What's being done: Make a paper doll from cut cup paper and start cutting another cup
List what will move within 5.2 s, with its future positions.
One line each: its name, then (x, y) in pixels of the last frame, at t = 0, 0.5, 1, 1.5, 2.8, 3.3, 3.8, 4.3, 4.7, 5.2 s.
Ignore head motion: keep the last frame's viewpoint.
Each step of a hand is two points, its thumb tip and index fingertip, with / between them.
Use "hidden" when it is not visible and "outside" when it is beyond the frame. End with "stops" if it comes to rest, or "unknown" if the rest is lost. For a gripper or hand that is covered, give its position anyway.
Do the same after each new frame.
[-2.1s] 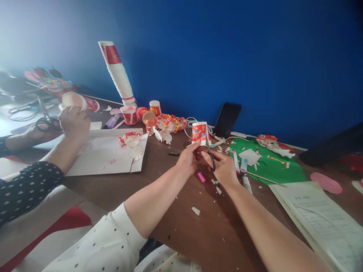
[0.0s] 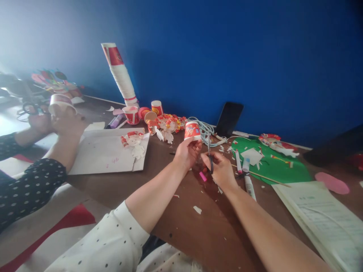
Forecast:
red and orange patterned paper cup: (193, 131) (193, 128) (199, 132) (199, 131) (205, 135) stops
black-handled scissors: (209, 153) (203, 158) (206, 157) (206, 156) (211, 154) (213, 153) (215, 151) stops
left hand: (194, 137)/(195, 138) (195, 135)/(194, 139) (201, 137)/(200, 144) (201, 138)/(200, 143) (205, 143)/(206, 151) (207, 144)/(206, 150) (207, 145)/(207, 147) (203, 142)/(204, 146) (199, 141)/(198, 143) (202, 141)/(200, 144)
right hand: (201, 154)/(203, 156) (194, 163)/(196, 161) (198, 159)/(200, 158) (199, 159)/(199, 157) (201, 155)/(204, 154) (203, 153)/(209, 153) (206, 152)/(212, 152) stops

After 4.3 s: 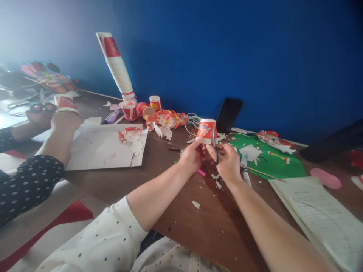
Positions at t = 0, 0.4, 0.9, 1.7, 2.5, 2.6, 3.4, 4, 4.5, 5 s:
red and orange patterned paper cup: (207, 131) (205, 131) (207, 131) (196, 127) (200, 128) (200, 128) (199, 129) (205, 131) (207, 132) (208, 132)
black-handled scissors: (215, 147) (215, 146) (215, 146) (202, 154) (205, 152) (205, 152) (205, 153) (209, 150) (211, 147) (212, 147)
left hand: (202, 138)/(203, 142) (198, 137)/(197, 139) (201, 137)/(199, 140) (194, 132)/(195, 138) (196, 134)/(197, 141) (196, 134)/(197, 141) (197, 134)/(199, 140) (202, 138)/(205, 145) (204, 140)/(205, 147) (200, 138)/(200, 144)
right hand: (207, 147)/(212, 148) (206, 146)/(213, 149) (207, 145)/(212, 148) (194, 155)/(201, 152) (196, 153)/(203, 152) (196, 153)/(203, 152) (197, 154)/(204, 154) (201, 149)/(207, 150) (203, 147)/(207, 148) (205, 147)/(209, 148)

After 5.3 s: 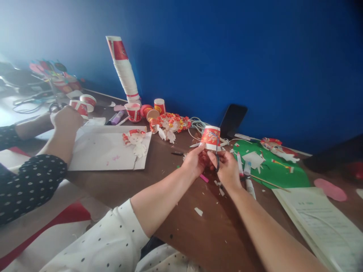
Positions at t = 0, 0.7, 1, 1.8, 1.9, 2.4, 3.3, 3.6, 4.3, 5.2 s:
red and orange patterned paper cup: (211, 138) (204, 133) (206, 133) (206, 133) (205, 133) (205, 133) (212, 138) stops
black-handled scissors: (217, 153) (207, 158) (208, 158) (208, 160) (208, 159) (208, 159) (216, 154) (216, 154) (218, 154) (221, 153)
left hand: (205, 143)/(203, 150) (198, 137)/(199, 145) (199, 137)/(200, 147) (201, 139)/(203, 146) (201, 139)/(203, 146) (201, 140)/(204, 146) (208, 145)/(208, 151) stops
right hand: (209, 153)/(213, 154) (198, 162)/(205, 159) (198, 162)/(206, 159) (200, 161)/(206, 159) (200, 161)/(207, 160) (201, 160)/(207, 160) (208, 155)/(213, 155) (208, 155)/(212, 154) (210, 153)/(215, 155) (214, 150)/(217, 159)

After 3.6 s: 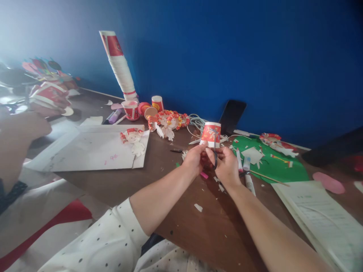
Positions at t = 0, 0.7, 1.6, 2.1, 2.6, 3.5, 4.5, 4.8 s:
red and orange patterned paper cup: (211, 134) (212, 134) (211, 134) (204, 130) (197, 124) (201, 128) (204, 129) (201, 129)
black-handled scissors: (215, 150) (216, 150) (219, 149) (215, 149) (204, 159) (208, 157) stops
left hand: (206, 142)/(207, 149) (207, 141)/(208, 149) (207, 142)/(206, 148) (204, 137)/(204, 144) (197, 131)/(197, 136) (202, 135)/(203, 142) (202, 137)/(204, 143) (199, 137)/(202, 142)
right hand: (206, 151)/(211, 151) (208, 150)/(213, 152) (213, 146)/(216, 155) (206, 150)/(211, 153) (195, 162)/(202, 160) (199, 158)/(206, 158) stops

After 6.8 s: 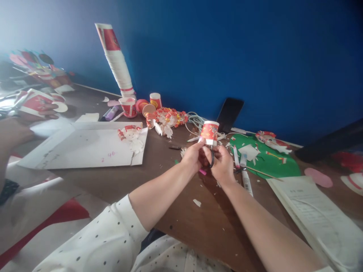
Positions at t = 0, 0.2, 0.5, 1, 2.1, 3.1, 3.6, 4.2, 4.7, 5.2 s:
red and orange patterned paper cup: (210, 132) (210, 133) (210, 132) (210, 132) (208, 132) (199, 124) stops
black-handled scissors: (212, 149) (212, 149) (213, 149) (215, 148) (212, 148) (204, 153) stops
left hand: (205, 138)/(204, 148) (204, 138)/(205, 148) (204, 139)/(205, 148) (205, 138)/(205, 147) (202, 133)/(198, 144) (199, 131)/(197, 136) (201, 131)/(199, 140) stops
right hand: (203, 150)/(208, 150) (204, 150)/(208, 151) (203, 150)/(208, 151) (205, 148)/(211, 150) (203, 149)/(207, 149) (197, 156)/(199, 154) stops

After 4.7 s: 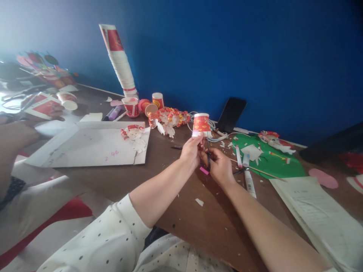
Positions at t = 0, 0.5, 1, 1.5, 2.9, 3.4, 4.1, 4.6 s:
red and orange patterned paper cup: (201, 125) (202, 125) (207, 128) (207, 128) (211, 130) stops
black-handled scissors: (208, 153) (209, 153) (211, 152) (212, 151) (216, 148) stops
left hand: (205, 131)/(200, 140) (204, 132)/(201, 139) (209, 134)/(204, 144) (210, 133)/(205, 144) (212, 138)/(210, 145) (212, 140)/(208, 146) (213, 140)/(209, 144) (206, 132)/(203, 141)
right hand: (201, 154)/(202, 153) (201, 154)/(203, 154) (203, 153)/(205, 152) (204, 153)/(206, 152) (208, 150)/(209, 149) (208, 149)/(214, 149) (210, 148)/(211, 151) (210, 146)/(212, 150)

